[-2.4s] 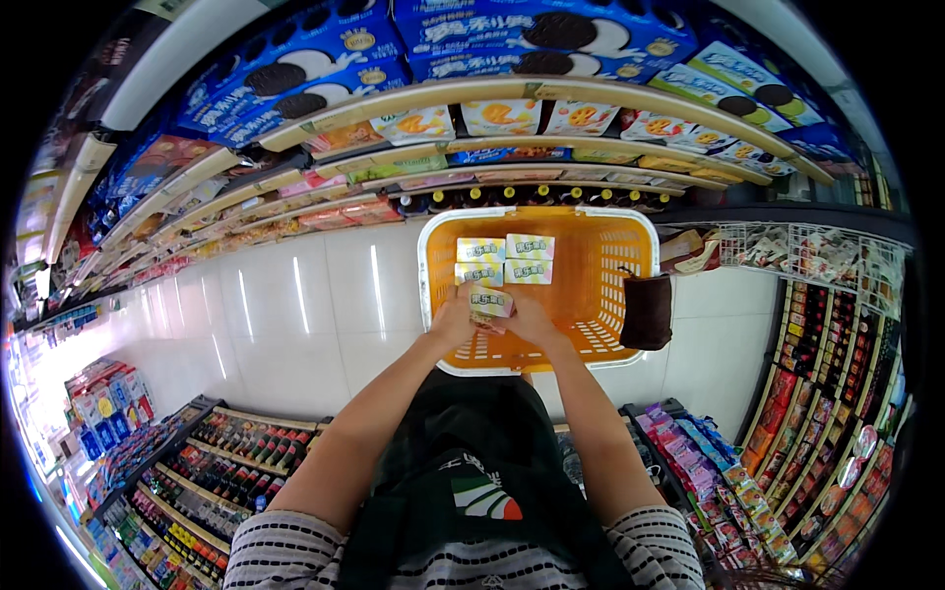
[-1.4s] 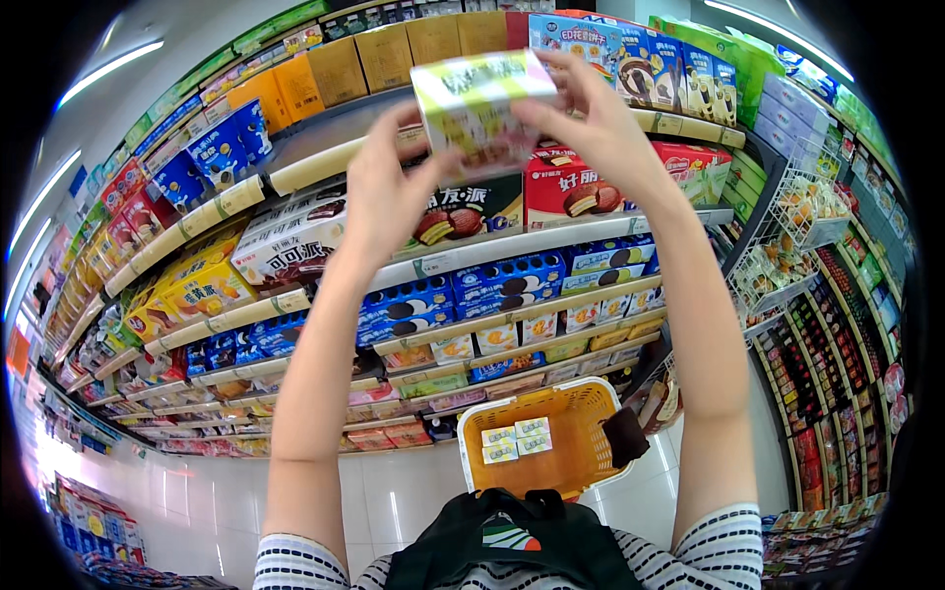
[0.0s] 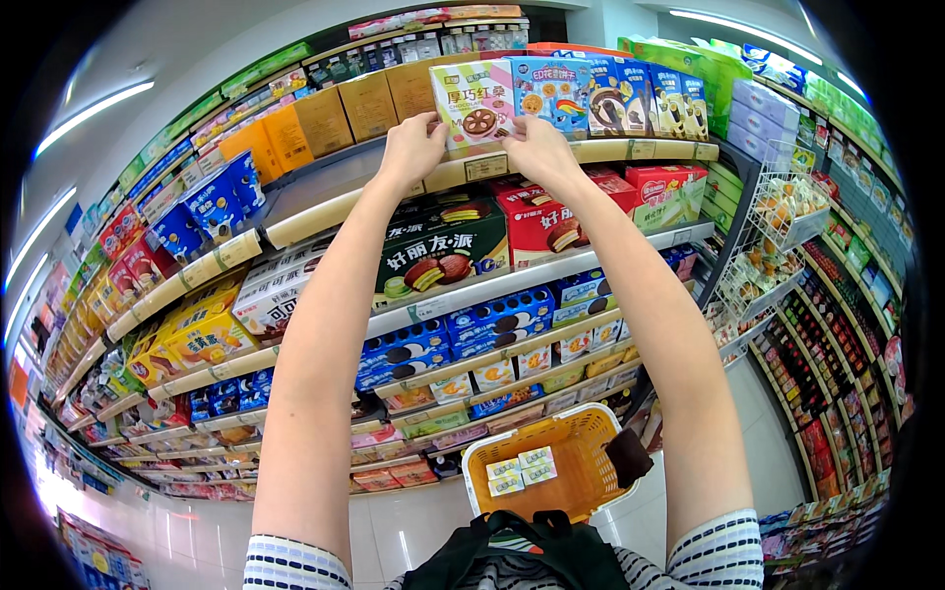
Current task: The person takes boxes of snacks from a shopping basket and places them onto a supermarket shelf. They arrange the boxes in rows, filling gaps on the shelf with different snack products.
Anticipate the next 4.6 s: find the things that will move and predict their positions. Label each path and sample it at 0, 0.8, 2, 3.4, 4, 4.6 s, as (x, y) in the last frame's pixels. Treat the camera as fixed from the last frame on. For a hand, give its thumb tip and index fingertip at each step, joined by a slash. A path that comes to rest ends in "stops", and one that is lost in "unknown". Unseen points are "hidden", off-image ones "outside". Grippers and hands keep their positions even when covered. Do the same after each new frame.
pink and green striped biscuit box: (539, 473) (539, 473) (537, 486) (387, 102) (404, 125) (408, 122)
left hand: (447, 126)/(434, 116) (504, 361)/(504, 344) (526, 502)/(521, 488) (375, 146)/(339, 115) (381, 146)/(374, 135) (374, 148)/(361, 119)
right hand: (507, 138)/(514, 124) (534, 355)/(529, 338) (553, 486)/(545, 474) (442, 97)/(422, 65) (447, 96)/(419, 69) (446, 105)/(423, 68)

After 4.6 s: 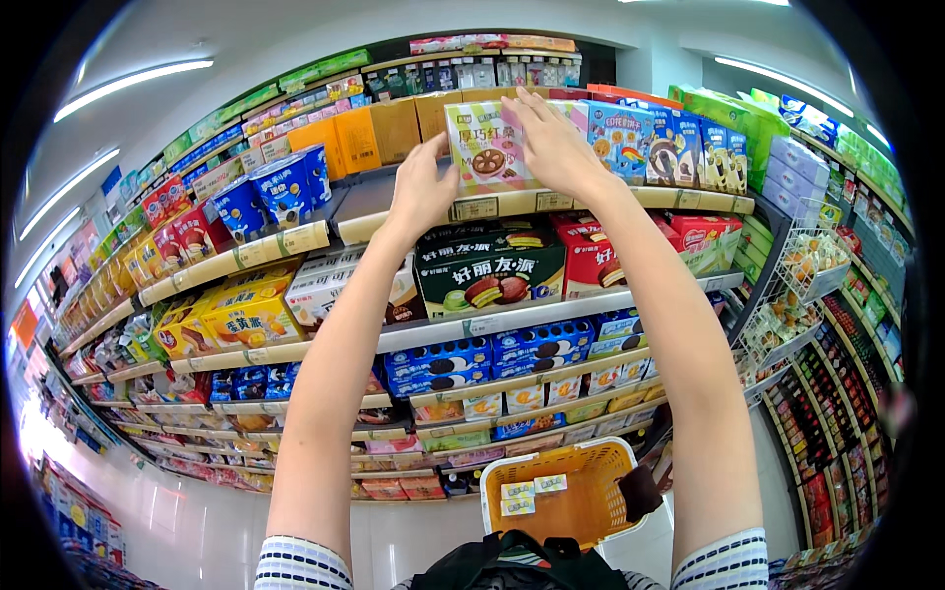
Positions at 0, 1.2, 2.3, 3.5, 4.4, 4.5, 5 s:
pink and green striped biscuit box: (487, 147) hidden (470, 149) (443, 139) hidden hidden hidden
pink and green striped biscuit box: (551, 484) (545, 489) (560, 384) (491, 141) (483, 151) stops
left hand: (457, 167)/(446, 137) (534, 512)/(531, 493) (554, 406)/(540, 371) (455, 179)/(455, 148) (452, 173)/(455, 154) (448, 170)/(448, 148) (493, 265)/(504, 239)
right hand: (527, 139)/(509, 100) (559, 502)/(555, 481) (582, 399)/(576, 365) (505, 128)/(492, 87) (488, 128)/(478, 102) (492, 127)/(481, 100) (536, 281)/(525, 256)

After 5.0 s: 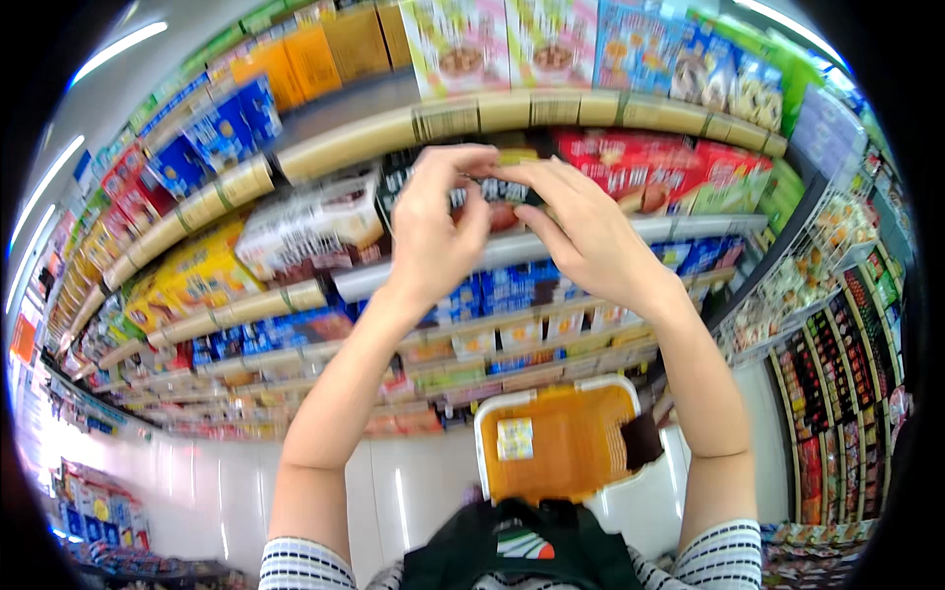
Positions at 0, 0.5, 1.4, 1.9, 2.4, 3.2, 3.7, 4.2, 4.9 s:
yellow and blue striped biscuit box: (515, 448) (516, 446) (518, 437) (493, 353) (295, 99) (350, 63) (367, 62) (337, 61) (337, 61)
left hand: (472, 190)/(484, 155) (501, 460)/(501, 440) (507, 453)/(498, 436) (483, 381)/(451, 340) (311, 161)/(245, 92) (335, 65)/(306, 38) (345, 53)/(342, 55) (323, 126)/(301, 99) (502, 444)/(497, 432)
right hand: (530, 212)/(514, 179) (533, 448)/(530, 433) (538, 447)/(536, 434) (525, 382)/(530, 350) (405, 137)/(403, 75) (381, 22)/(390, 2) (395, 34)/(396, 12) (423, 112)/(406, 75) (538, 433)/(538, 425)

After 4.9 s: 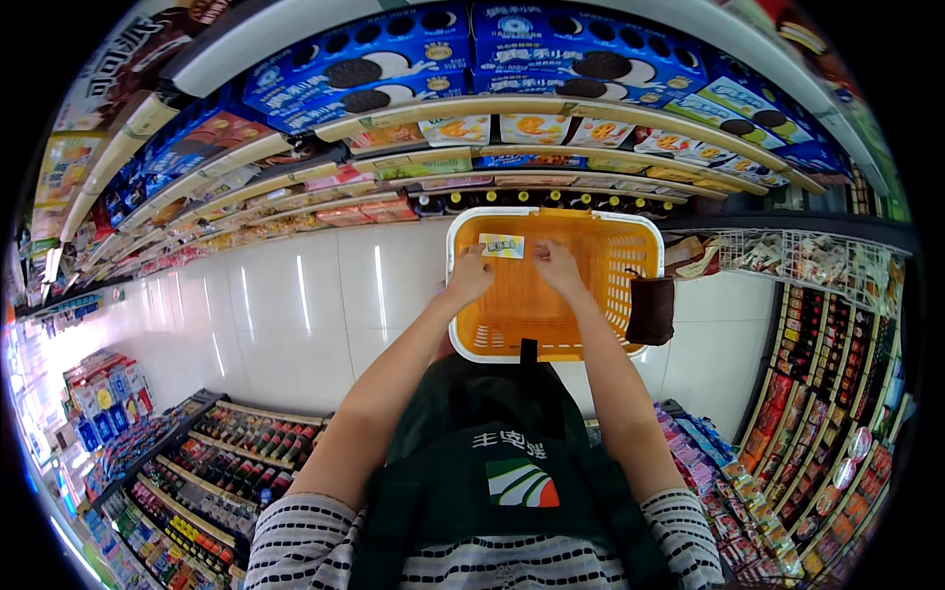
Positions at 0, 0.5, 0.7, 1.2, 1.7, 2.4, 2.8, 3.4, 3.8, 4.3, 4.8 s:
yellow and blue striped biscuit box: (501, 246) (500, 250) (502, 249) (521, 205) hidden hidden hidden hidden hidden hidden hidden
left hand: (484, 263)/(479, 244) (488, 272)/(476, 248) (489, 279)/(481, 255) (495, 261)/(481, 215) unknown
right hand: (532, 258)/(534, 245) (516, 265)/(520, 250) (519, 261)/(525, 243) (535, 230)/(561, 208) unknown

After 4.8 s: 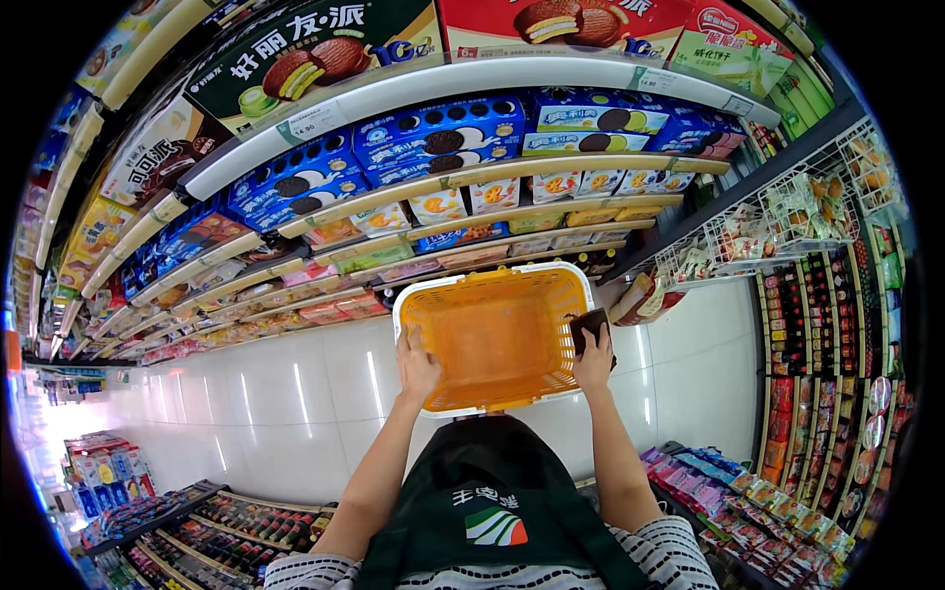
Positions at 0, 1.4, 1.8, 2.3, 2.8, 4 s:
orange shopping basket: (496, 339) (535, 328) (539, 325) (559, 328) stops
dark brown cloth: (591, 335) (623, 327) (627, 327) (644, 339) stops
red and green wafer box: (729, 47) (729, 47) (729, 47) (729, 47) (733, 46) (583, 268)
left hand: (428, 356)/(415, 325) (458, 366)/(451, 339) (465, 359)/(459, 335) (547, 255)/(549, 220) (699, 30)/outside (521, 287)/(497, 255)
right hand: (580, 355)/(586, 329) (624, 348)/(621, 321) (621, 349)/(624, 326) (658, 242)/(660, 220) (769, 49)/(772, 51) (627, 269)/(638, 243)

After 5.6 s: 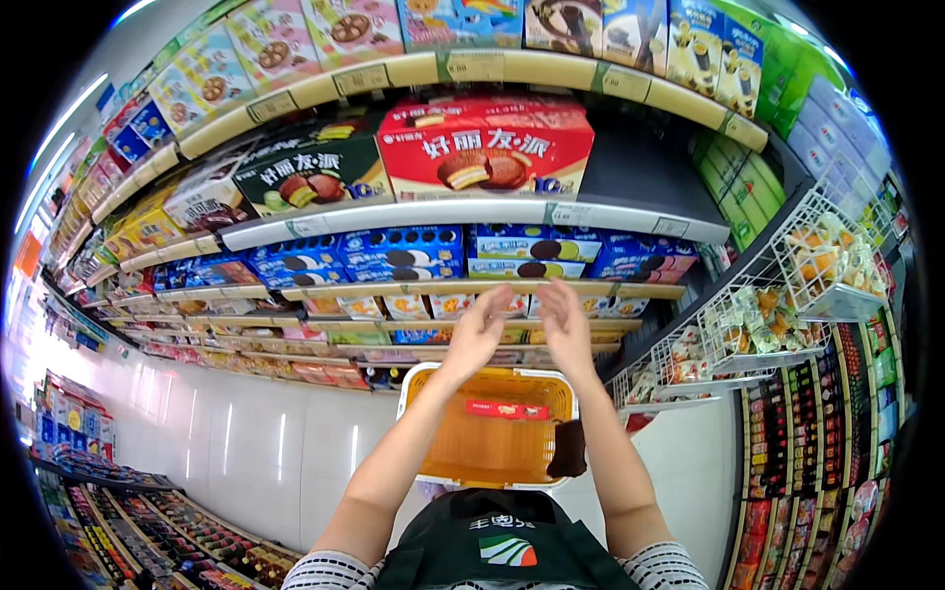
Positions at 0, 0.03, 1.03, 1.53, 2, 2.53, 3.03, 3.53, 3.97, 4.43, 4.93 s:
red choco pie box: (484, 150) (484, 150) (500, 156) (491, 268) (483, 409) (501, 431) stops
red choco pie box: hidden hidden (496, 111) (496, 111) (496, 111) (496, 111) (496, 111) (496, 111) (498, 133) (493, 132) (497, 155)
left hand: (499, 316)/(507, 287) (494, 300)/(499, 269) (418, 199)/(385, 157) (395, 316)/(371, 271) (440, 426)/(425, 412) (467, 450)/(458, 433) (482, 464)/(480, 439) (489, 352)/(491, 320) (455, 142)/(454, 102) (479, 154)/(463, 98) (455, 169)/(463, 122)
right hand: (544, 313)/(551, 279) (551, 296)/(558, 261) (583, 192)/(612, 159) (588, 314)/(624, 268) (529, 412)/(544, 397) (533, 443)/(541, 431) (519, 451)/(529, 440) (506, 359)/(508, 330) (566, 151)/(581, 110) (556, 149)/(567, 112) (573, 178)/(567, 127)

